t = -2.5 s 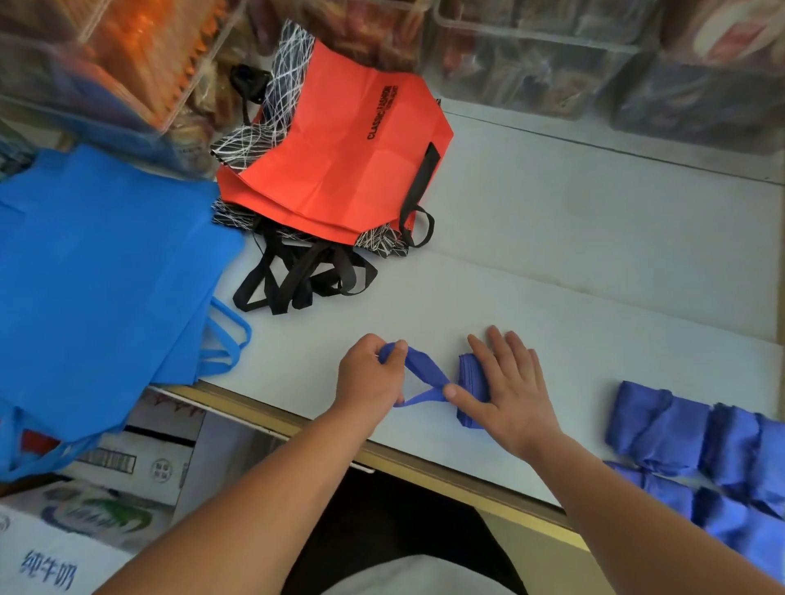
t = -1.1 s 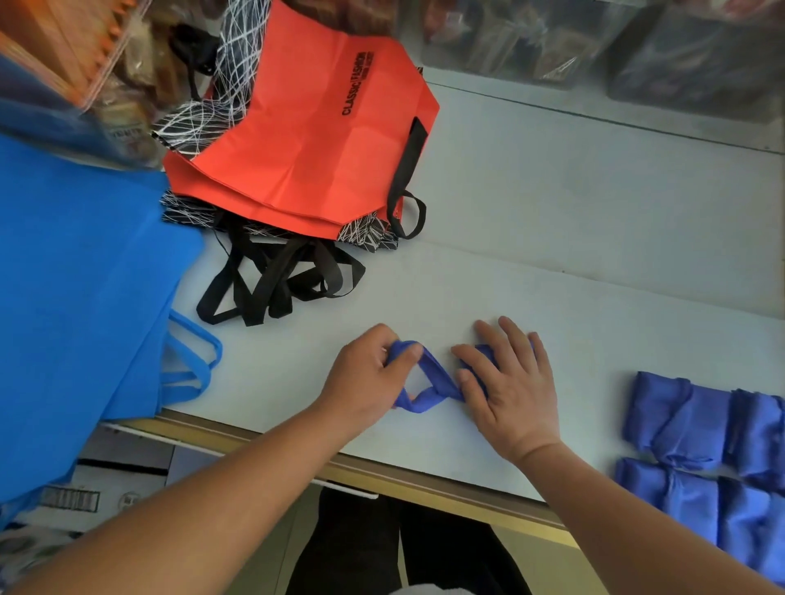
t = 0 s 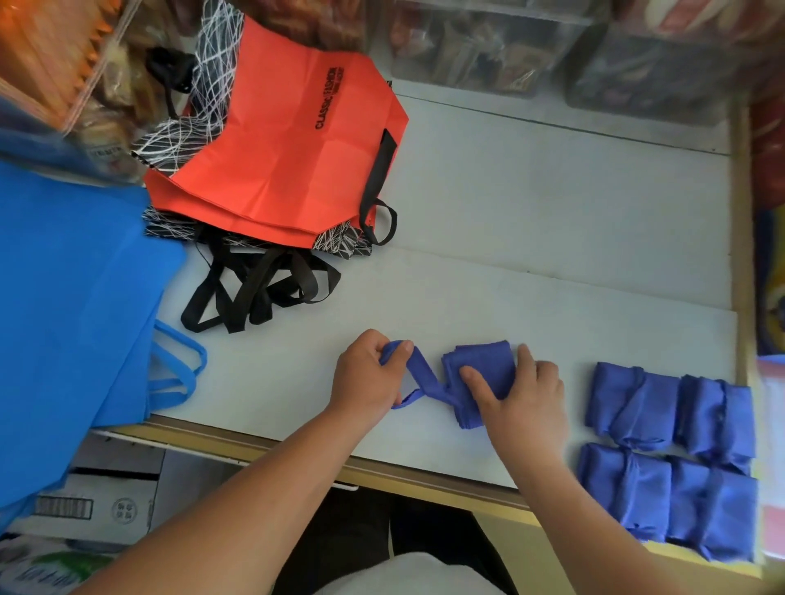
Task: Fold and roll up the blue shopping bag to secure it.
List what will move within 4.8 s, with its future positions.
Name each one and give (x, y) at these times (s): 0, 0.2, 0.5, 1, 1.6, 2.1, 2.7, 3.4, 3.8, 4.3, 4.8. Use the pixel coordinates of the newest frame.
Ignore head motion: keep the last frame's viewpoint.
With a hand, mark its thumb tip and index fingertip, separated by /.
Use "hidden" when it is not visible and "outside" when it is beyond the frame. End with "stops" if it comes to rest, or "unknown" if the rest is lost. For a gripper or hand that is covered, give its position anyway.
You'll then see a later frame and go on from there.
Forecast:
dark blue folded shopping bag: (480, 380) (479, 385) (481, 404) (557, 428) (586, 447) (593, 461) (580, 443) (619, 430) (623, 459) (631, 450) (620, 478)
left hand: (405, 341)/(389, 359) (412, 343)/(397, 362) (434, 359)/(424, 379) (554, 393)/(590, 428) (542, 470)/(521, 471) (531, 463)/(544, 481) (535, 448)/(549, 441) (591, 471)/(583, 437) (609, 482)/(612, 477) (582, 422)/(588, 421) (623, 441)/(600, 453)
right hand: (470, 371)/(521, 349) (468, 363)/(497, 375) (491, 428)/(504, 395) (549, 471)/(574, 445) (613, 477)/(663, 473) (634, 480)/(692, 500) (617, 498)/(652, 459) (607, 530)/(684, 457) (621, 523)/(677, 503) (634, 507)/(669, 452) (622, 542)/(656, 499)

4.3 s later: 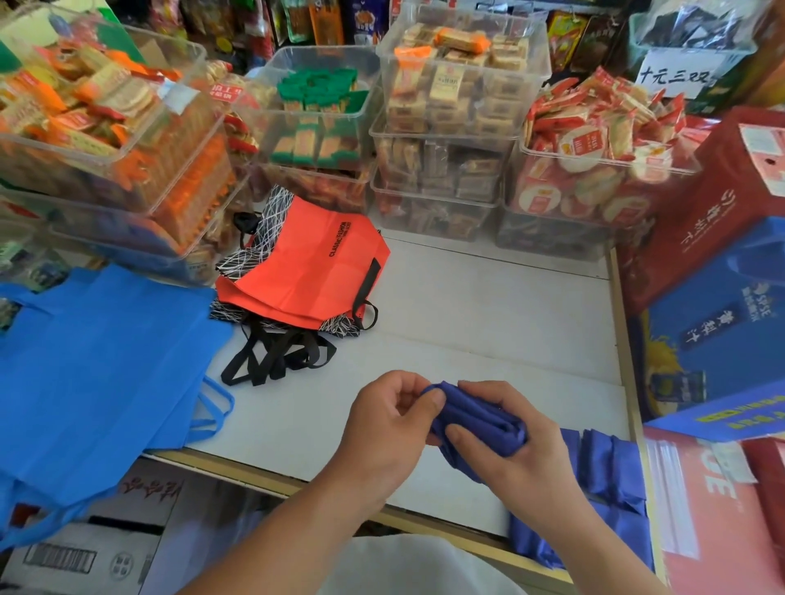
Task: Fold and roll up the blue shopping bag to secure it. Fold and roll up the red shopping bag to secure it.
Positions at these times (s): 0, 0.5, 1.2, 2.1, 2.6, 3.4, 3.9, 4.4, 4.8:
dark blue folded shopping bag: (476, 424) (469, 438) (477, 438) (596, 396) (583, 401) (603, 409) stops
red shopping bag with black handles: (307, 260) (307, 260) (307, 260) (307, 260) (307, 260) (307, 260) (309, 253) (343, 307) (394, 365)
left hand: (433, 392)/(436, 392) (444, 394)/(446, 413) (436, 384)/(428, 397) (534, 429)/(532, 427) (516, 429)/(509, 428) (333, 329)/(323, 329) (324, 318)/(315, 311) (376, 360)/(362, 365) (349, 439)/(343, 416)
right hand: (456, 433)/(461, 397) (441, 439)/(450, 413) (449, 445)/(464, 414) (618, 384)/(628, 372) (589, 397)/(588, 386) (397, 333)/(395, 365) (362, 316)/(355, 338) (378, 333)/(380, 341) (479, 355)/(507, 333)

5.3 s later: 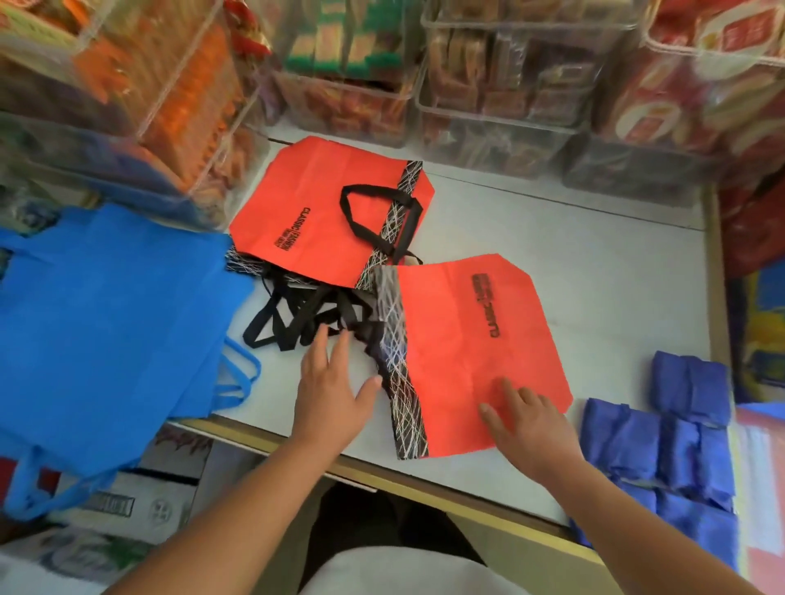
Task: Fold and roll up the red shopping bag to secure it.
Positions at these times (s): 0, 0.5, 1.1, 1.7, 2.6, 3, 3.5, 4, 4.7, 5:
red shopping bag with black handles: (472, 356) (473, 375) (465, 356) (445, 365) (459, 395) (450, 389) (442, 384) (448, 396) (451, 378) (449, 367)
left hand: (376, 376)/(345, 332) (396, 352)/(377, 340) (350, 260)/(345, 264) (415, 430)/(391, 387) (389, 397)/(375, 406) (382, 386)/(387, 371) (363, 421)/(380, 393) (371, 389)/(389, 365) (411, 416)/(415, 372) (397, 428)/(404, 388)
right hand: (483, 406)/(501, 382) (425, 365)/(446, 336) (428, 337)/(449, 319) (460, 367)/(475, 350) (500, 453)/(509, 420) (508, 403)/(527, 392) (476, 439)/(482, 394) (515, 386)/(522, 384) (470, 360)/(498, 325) (456, 359)/(494, 327)

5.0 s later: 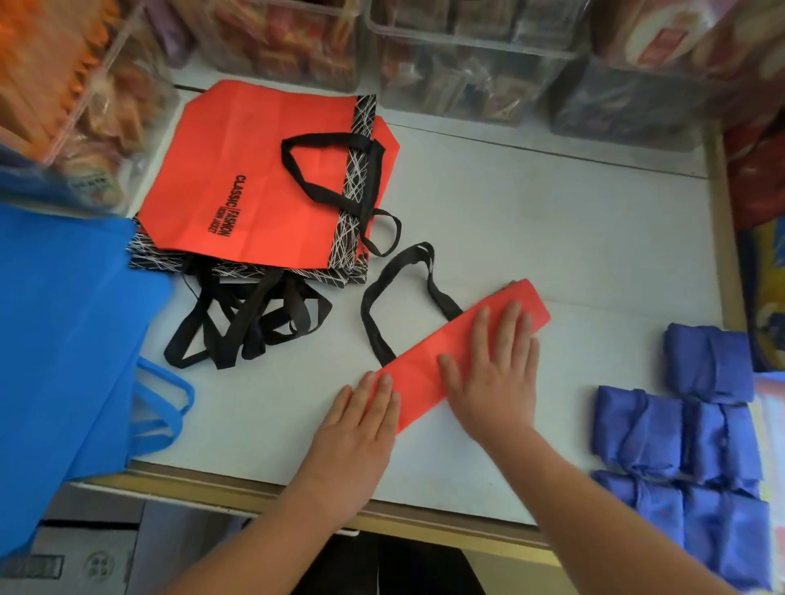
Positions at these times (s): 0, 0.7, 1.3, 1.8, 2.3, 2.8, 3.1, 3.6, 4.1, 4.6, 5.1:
red shopping bag with black handles: (435, 366) (445, 403) (437, 391) (440, 391) (441, 386) (441, 382) (452, 357) (414, 366) stops
left hand: (379, 446)/(384, 396) (449, 379)/(449, 330) (416, 447)/(425, 405) (423, 450)/(433, 403) (436, 385)/(422, 367) (413, 393)/(414, 369) (410, 402)/(425, 361) (335, 403)/(329, 404) (327, 364)/(307, 362) (327, 404)/(321, 390) (336, 361)/(333, 388)
right hand: (444, 357)/(486, 313) (473, 386)/(451, 373) (455, 348)/(460, 341) (453, 348)/(463, 344) (473, 345)/(457, 367) (448, 363)/(458, 362) (418, 358)/(419, 332) (414, 355)/(422, 325) (380, 367)/(418, 323) (379, 367)/(417, 322) (366, 373)/(416, 322)

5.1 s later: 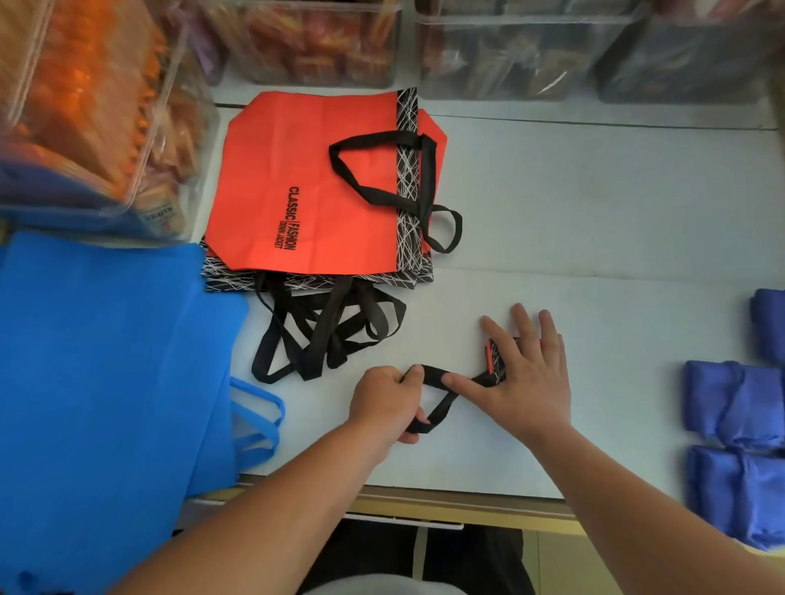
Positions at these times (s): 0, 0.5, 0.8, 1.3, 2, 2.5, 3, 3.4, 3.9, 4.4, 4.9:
red shopping bag with black handles: (495, 362) (496, 360) (497, 362) (495, 362) (511, 363) (561, 394) outside outside hidden outside outside
left hand: (417, 363)/(417, 389) (403, 428)/(398, 406) (448, 408)/(426, 401) (422, 354)/(415, 374) (446, 350)/(431, 377) (474, 378)/(464, 401) (660, 386)/(658, 416) (781, 423)/(757, 456) (721, 483)/(695, 486) (714, 481)/(706, 491) (719, 483)/(704, 417)
right hand: (451, 372)/(490, 316) (453, 369)/(488, 315) (459, 366)/(487, 316) (452, 374)/(486, 318) (497, 367)/(491, 327) (523, 379)/(539, 377) (698, 487)/(720, 437) (731, 482)/(772, 473) (750, 537)/outside (716, 529)/(753, 512) (775, 456)/(730, 420)

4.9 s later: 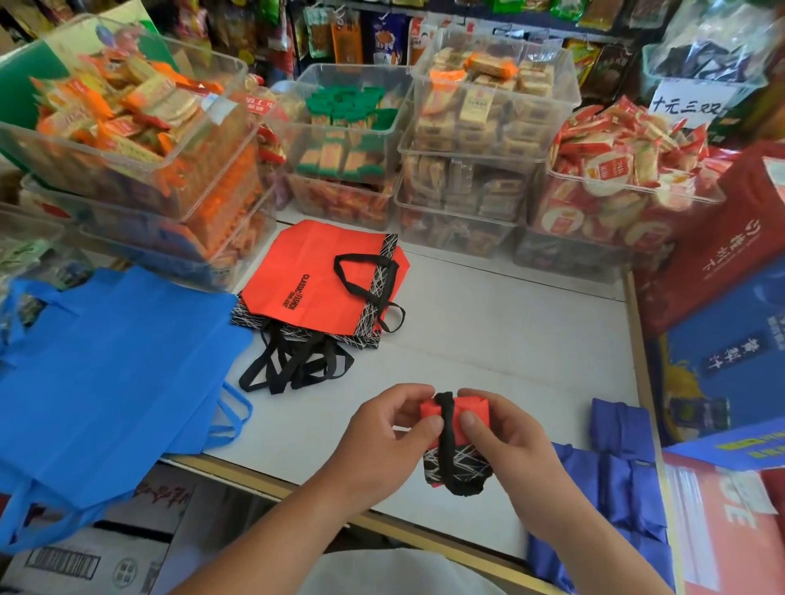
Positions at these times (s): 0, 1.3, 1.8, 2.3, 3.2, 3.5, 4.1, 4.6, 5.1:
red shopping bag with black handles: (455, 439) (462, 480) (453, 491) (450, 468) stops
red shopping bag with black handles: (323, 278) hidden hidden (323, 274) (331, 312) (364, 373) (360, 410) (364, 408) (366, 406)
left hand: (434, 416)/(436, 388) (437, 461)/(429, 462) (357, 423)/(358, 417) (266, 316)/(257, 306) (313, 359)/(317, 367) (336, 422)/(339, 429) (312, 356)/(341, 338) (323, 332)/(341, 319) (338, 312)/(320, 312)
right hand: (464, 412)/(457, 400) (471, 464)/(476, 444) (445, 446)/(453, 441) (327, 320)/(329, 324) (321, 346)/(316, 351) (376, 430)/(386, 435) (380, 374)/(385, 354) (394, 357)/(382, 327) (386, 311)/(396, 312)

